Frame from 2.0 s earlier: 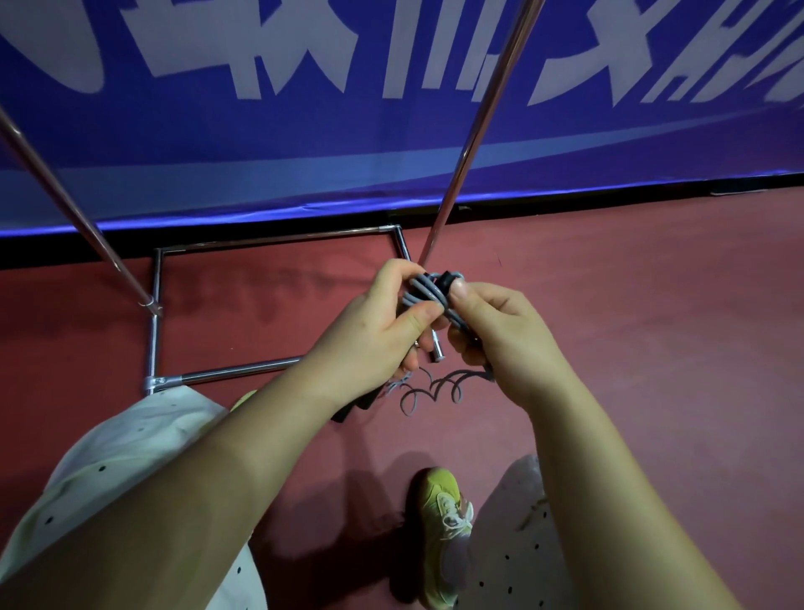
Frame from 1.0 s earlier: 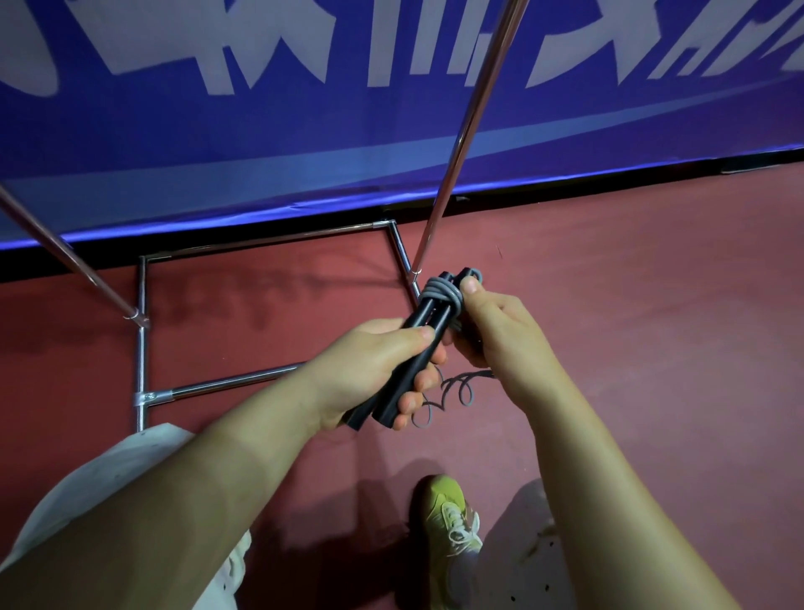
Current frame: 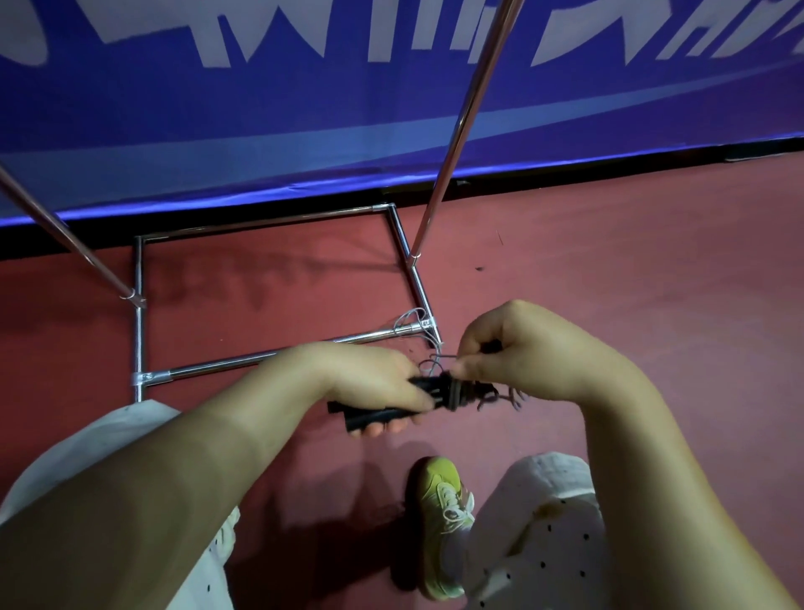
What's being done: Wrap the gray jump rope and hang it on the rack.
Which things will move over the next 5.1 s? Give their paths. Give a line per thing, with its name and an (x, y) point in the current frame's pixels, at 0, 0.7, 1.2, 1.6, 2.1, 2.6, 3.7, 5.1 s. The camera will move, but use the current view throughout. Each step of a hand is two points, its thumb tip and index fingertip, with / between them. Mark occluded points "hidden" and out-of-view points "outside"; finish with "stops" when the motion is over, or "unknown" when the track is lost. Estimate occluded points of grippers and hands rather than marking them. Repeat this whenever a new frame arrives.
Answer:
gray jump rope with black handles: (425, 395) (401, 319) (408, 299) (426, 295) (422, 299) (404, 248) (444, 456) (425, 294)
left hand: (431, 403)/(418, 418) (420, 327)/(413, 345) (405, 286)/(389, 323) (417, 294)/(393, 316) (408, 273)/(456, 346) (403, 250)/(430, 282) (418, 467)/(402, 459) (422, 321)/(402, 324)
right hand: (447, 366)/(465, 378) (434, 298)/(447, 328) (429, 274)/(424, 328) (442, 266)/(428, 306) (461, 238)/(454, 292) (477, 237)/(417, 289) (448, 443)/(463, 439) (436, 290)/(433, 341)

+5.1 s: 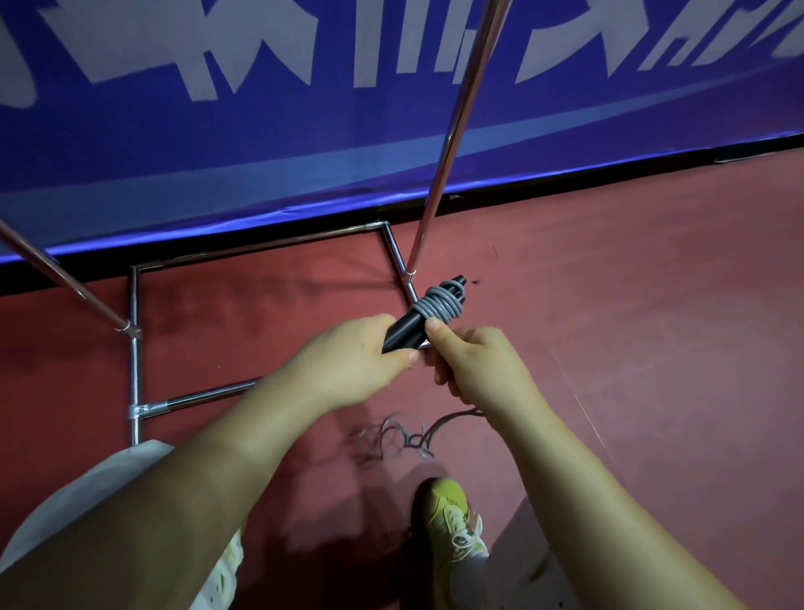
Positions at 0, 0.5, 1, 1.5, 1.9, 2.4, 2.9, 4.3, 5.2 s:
gray jump rope with black handles: (418, 321) (436, 328) (426, 329) (404, 323) (405, 308) (420, 318) (419, 320) (428, 320) (414, 309)
left hand: (416, 349)/(397, 352) (438, 379)/(416, 358) (435, 313)/(438, 390) (407, 334)/(414, 368) (404, 320)/(403, 336) (418, 342)/(406, 336) (417, 352)/(417, 325) (411, 322)/(390, 347) (391, 304)/(413, 360)
right hand: (429, 316)/(428, 368) (434, 305)/(446, 343) (437, 308)/(433, 354) (422, 300)/(431, 363) (436, 294)/(422, 349) (456, 280)/(428, 309) (444, 295)/(420, 343) (419, 297)/(430, 357) (427, 288)/(407, 368)

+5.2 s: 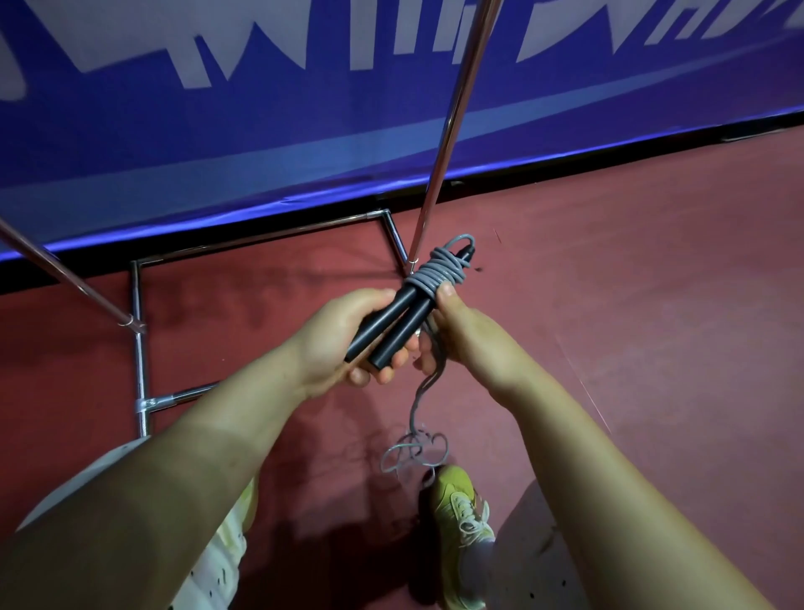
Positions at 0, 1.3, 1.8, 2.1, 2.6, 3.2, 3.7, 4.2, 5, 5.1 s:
gray jump rope with black handles: (417, 297) (436, 299) (422, 293) (417, 291) (439, 297) (415, 271) (409, 283) (437, 298) (397, 269) (397, 275)
left hand: (394, 292)/(417, 348) (391, 279)/(448, 369) (397, 285)/(406, 346) (394, 301)/(379, 336) (433, 315)/(420, 350) (387, 267)/(416, 339) (386, 285)/(392, 332) (431, 329)/(406, 337) (372, 257)/(399, 328) (379, 267)/(401, 334)
right hand: (430, 275)/(411, 356) (444, 284)/(446, 325) (435, 288)/(432, 359) (432, 282)/(411, 348) (426, 300)/(444, 334) (434, 306)/(430, 316) (422, 302)/(421, 342) (420, 304)/(430, 332) (429, 314)/(431, 329) (429, 310)/(431, 335)

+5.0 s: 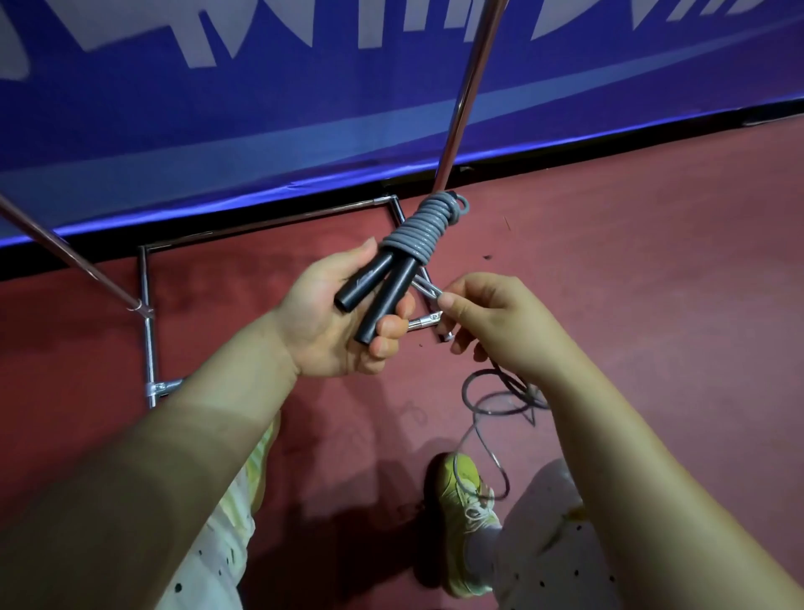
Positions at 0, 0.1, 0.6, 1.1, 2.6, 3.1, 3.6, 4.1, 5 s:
gray jump rope with black handles: (407, 252) (406, 258) (441, 279) (446, 271) (329, 206) (397, 241) (403, 241) (439, 275) (422, 271)
left hand: (381, 239)/(409, 312) (389, 250)/(411, 319) (424, 297)/(398, 315) (432, 274)/(481, 358) (310, 215)/(341, 237) (371, 248)/(398, 283) (372, 243)/(403, 276) (424, 306)/(409, 314) (385, 260)/(411, 334)
right hand: (439, 299)/(441, 314) (438, 295)/(440, 320) (427, 276)/(420, 323) (450, 284)/(430, 307) (453, 323)/(459, 350) (427, 287)/(403, 288) (422, 286)/(413, 316) (412, 275)/(419, 320) (419, 282)/(416, 329)

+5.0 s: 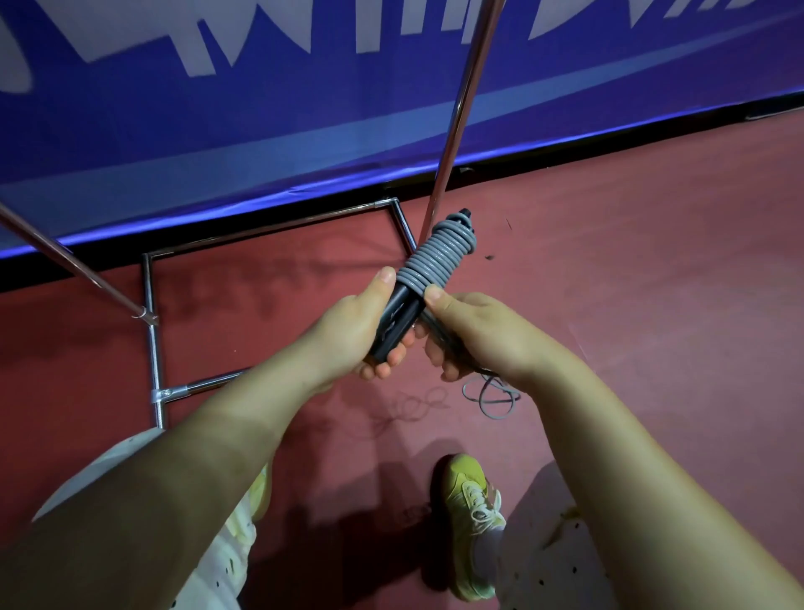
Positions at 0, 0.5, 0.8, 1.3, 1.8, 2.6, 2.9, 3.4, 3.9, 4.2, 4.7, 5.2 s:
gray jump rope with black handles: (423, 274) (411, 256) (433, 264) (434, 259) (432, 268) (414, 235) (425, 240) (452, 254) (437, 264) (434, 263) (425, 260) (444, 261)
left hand: (386, 264)/(414, 338) (376, 249)/(396, 313) (408, 275)/(405, 303) (398, 279)/(438, 340) (395, 276)/(424, 337) (376, 247)/(412, 297) (380, 246)/(408, 290) (425, 290)/(403, 284) (393, 258)/(423, 333) (391, 255)/(424, 321) (389, 256)/(407, 308) (407, 269)/(425, 316)
right hand: (421, 286)/(418, 332) (424, 281)/(437, 332) (430, 270)/(413, 326) (427, 273)/(429, 322) (437, 278)/(446, 340) (444, 278)/(443, 303) (439, 267)/(438, 307) (434, 262)/(430, 321) (428, 276)/(431, 318) (434, 271)/(456, 330) (439, 266)/(414, 324) (427, 270)/(429, 320)

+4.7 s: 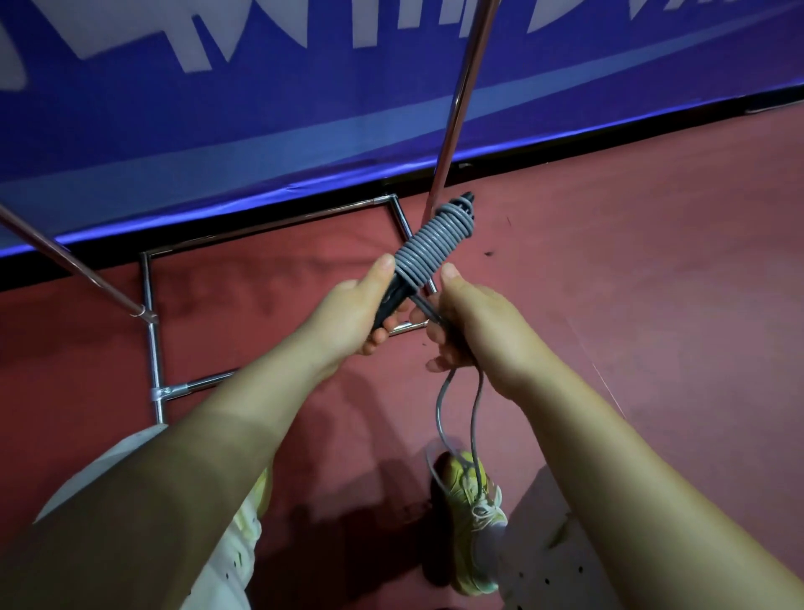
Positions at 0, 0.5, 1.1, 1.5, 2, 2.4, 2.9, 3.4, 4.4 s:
gray jump rope with black handles: (423, 255) (443, 256) (428, 262) (427, 249) (453, 267) (451, 257) (433, 261) stops
left hand: (388, 252)/(406, 304) (405, 265)/(424, 312) (385, 258)/(408, 282) (379, 251)/(391, 274) (435, 296)/(424, 286) (413, 273)/(444, 357) (385, 254)/(426, 334) (386, 258)/(398, 313) (389, 251)/(437, 331)
right hand: (438, 262)/(413, 320) (425, 265)/(428, 316) (431, 272)/(428, 342) (430, 261)/(431, 326) (424, 262)/(430, 318) (428, 273)/(417, 322) (428, 268)/(446, 337) (433, 261)/(416, 321) (435, 272)/(432, 324)

